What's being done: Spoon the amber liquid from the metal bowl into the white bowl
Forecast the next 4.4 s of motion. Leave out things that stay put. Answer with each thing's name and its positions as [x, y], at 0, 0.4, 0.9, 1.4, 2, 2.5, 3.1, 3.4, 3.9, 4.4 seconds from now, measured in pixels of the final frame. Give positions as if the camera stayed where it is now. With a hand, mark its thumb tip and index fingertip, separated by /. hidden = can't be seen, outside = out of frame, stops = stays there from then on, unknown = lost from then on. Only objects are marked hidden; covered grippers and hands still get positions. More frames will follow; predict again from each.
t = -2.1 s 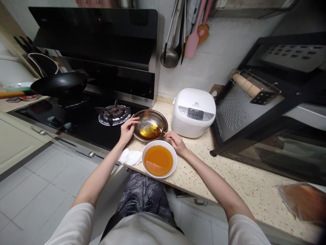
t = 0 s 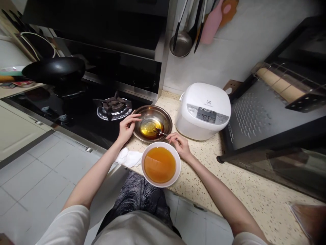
metal spoon: [164, 134] [164, 134] [162, 137] [162, 136] [163, 135] [168, 139] [173, 151] [169, 158] [167, 157] [163, 136]
right hand: [173, 139]/[170, 144] [172, 139]/[170, 145] [173, 138]/[170, 143] [173, 137]/[169, 142] [176, 136]/[171, 141] [185, 144]/[179, 149] [197, 159]/[190, 163] [189, 173]/[182, 176] [185, 176]/[178, 178] [174, 142]/[170, 145]

